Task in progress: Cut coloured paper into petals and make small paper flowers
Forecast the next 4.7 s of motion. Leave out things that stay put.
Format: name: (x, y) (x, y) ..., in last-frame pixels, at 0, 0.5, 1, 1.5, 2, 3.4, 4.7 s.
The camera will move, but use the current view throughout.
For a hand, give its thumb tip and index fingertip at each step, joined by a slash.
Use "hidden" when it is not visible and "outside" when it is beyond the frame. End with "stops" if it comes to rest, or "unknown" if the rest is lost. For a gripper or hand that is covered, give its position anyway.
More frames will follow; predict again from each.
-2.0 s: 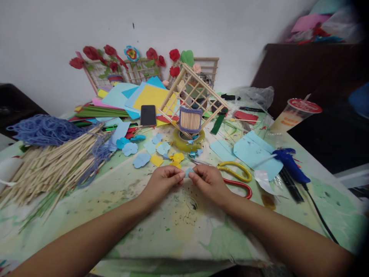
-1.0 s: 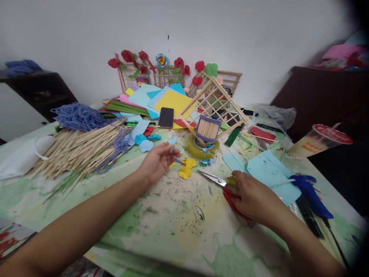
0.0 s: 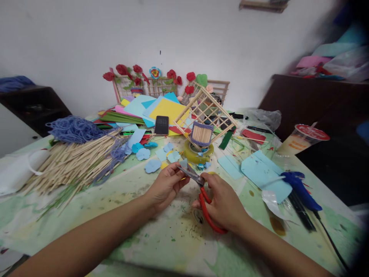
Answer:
scissors with red and yellow handles: (204, 191) (204, 191) (204, 191) (206, 191) (206, 193) (213, 190) (212, 194)
light blue paper flower cutout: (183, 165) (184, 166) (184, 166) (183, 167) (184, 169) (186, 169) (186, 172)
left hand: (188, 170)/(185, 166) (190, 170)/(188, 168) (190, 171)/(190, 170) (189, 172)/(188, 173) (188, 175)/(185, 176) (189, 172)/(187, 170) (190, 177)/(188, 175)
right hand: (195, 199)/(199, 179) (196, 198)/(199, 181) (194, 200)/(199, 185) (197, 199)/(201, 185) (199, 200)/(201, 186) (206, 197)/(210, 189) (206, 204)/(205, 187)

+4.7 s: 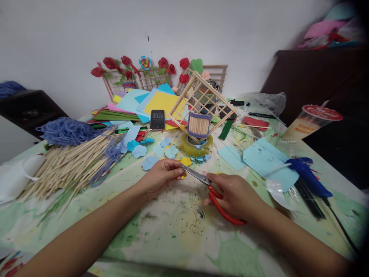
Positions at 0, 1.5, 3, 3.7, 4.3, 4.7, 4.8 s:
light blue paper flower cutout: (182, 167) (181, 163) (182, 165) (178, 160) stops
left hand: (187, 172)/(185, 170) (186, 167)/(181, 162) (185, 168)/(183, 164) (182, 163)/(180, 157) (179, 162)/(177, 156) stops
right hand: (206, 199)/(205, 181) (203, 196)/(206, 179) (206, 195)/(203, 178) (208, 190)/(211, 178) (205, 194)/(208, 176) stops

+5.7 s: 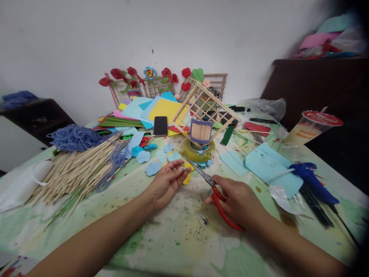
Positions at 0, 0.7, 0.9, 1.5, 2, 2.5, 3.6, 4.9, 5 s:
scissors with red and yellow handles: (214, 189) (215, 188) (214, 188) (214, 189) (218, 185) (217, 184) (221, 189) (236, 193) (236, 193)
light blue paper flower cutout: (184, 168) (182, 165) (183, 166) (184, 169) (183, 167) (183, 167) (186, 172) (192, 178) (192, 176)
left hand: (182, 169)/(181, 162) (186, 170)/(182, 166) (187, 169)/(184, 167) (188, 172)/(186, 171) (184, 166)/(182, 164) (183, 166)/(180, 163) (191, 176)/(185, 170) (193, 184)/(191, 181) (194, 183)/(189, 179)
right hand: (209, 195)/(210, 182) (208, 200)/(211, 182) (207, 202)/(211, 184) (207, 203)/(211, 184) (213, 192)/(214, 183) (213, 192)/(213, 181) (219, 187)/(212, 176) (194, 179)/(197, 184) (197, 177)/(197, 182)

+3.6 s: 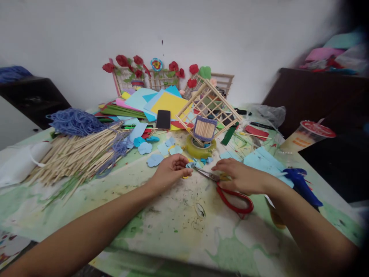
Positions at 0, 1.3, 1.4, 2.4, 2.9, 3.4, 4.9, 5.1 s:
scissors with red and yellow handles: (222, 184) (229, 184) stops
light blue paper flower cutout: (189, 166) (195, 172) (195, 170) (199, 166) (196, 172) stops
left hand: (194, 170)/(188, 164) (194, 178)/(192, 175) (195, 177)/(191, 173) (192, 166)/(187, 167) (199, 178)/(197, 175) (195, 173)/(188, 177) (193, 171)/(192, 174) (194, 173)/(193, 174)
right hand: (218, 183)/(211, 172) (196, 173)/(198, 178) (198, 172)/(198, 177) (200, 162)/(204, 174) (197, 166)/(203, 177) (197, 162)/(203, 176) (199, 173)/(193, 172) (198, 169)/(196, 166)

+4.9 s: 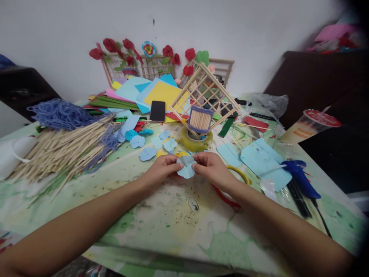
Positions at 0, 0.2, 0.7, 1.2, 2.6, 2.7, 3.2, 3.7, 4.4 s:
light blue paper flower cutout: (186, 167) (187, 165) (160, 130) (150, 128) (154, 136) stops
light blue paper square: hidden hidden hidden hidden hidden hidden (164, 132) (183, 181) (176, 191)
left hand: (186, 165)/(186, 168) (187, 167)/(187, 168) (161, 137)/(158, 141) (146, 130)/(140, 138) (155, 138)/(154, 139) (154, 135)/(156, 134) (157, 130)/(155, 130) (180, 171)/(182, 172) (162, 193)/(170, 198)
right hand: (192, 167)/(187, 166) (192, 162)/(189, 160) (199, 151)/(198, 152) (201, 152)/(199, 154) (225, 163)/(221, 165) (226, 164)/(222, 164) (220, 168)/(218, 163) (194, 187)/(191, 192) (189, 192)/(186, 197)

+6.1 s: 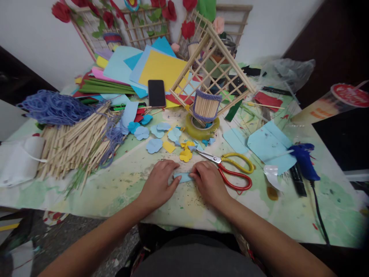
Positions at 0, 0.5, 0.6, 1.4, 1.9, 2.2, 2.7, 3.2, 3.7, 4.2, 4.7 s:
light blue paper square: (183, 177) (185, 177) (185, 177) (192, 174) (196, 172) (174, 156) (191, 175) (190, 172) (189, 170) stops
left hand: (180, 176)/(181, 167) (182, 173)/(181, 178) (182, 173)/(180, 179) (198, 176)/(192, 183) (198, 176)/(191, 185) (177, 159)/(171, 170) (188, 176)/(177, 183) (186, 187)/(191, 175) stops
right hand: (192, 173)/(194, 175) (194, 175)/(191, 175) (195, 174)/(190, 170) (201, 172)/(199, 178) (197, 176)/(202, 190) (220, 161)/(223, 179) (203, 184)/(194, 189) (194, 179)/(193, 181) (194, 166)/(198, 171) (193, 165)/(196, 168) (194, 165)/(196, 167)

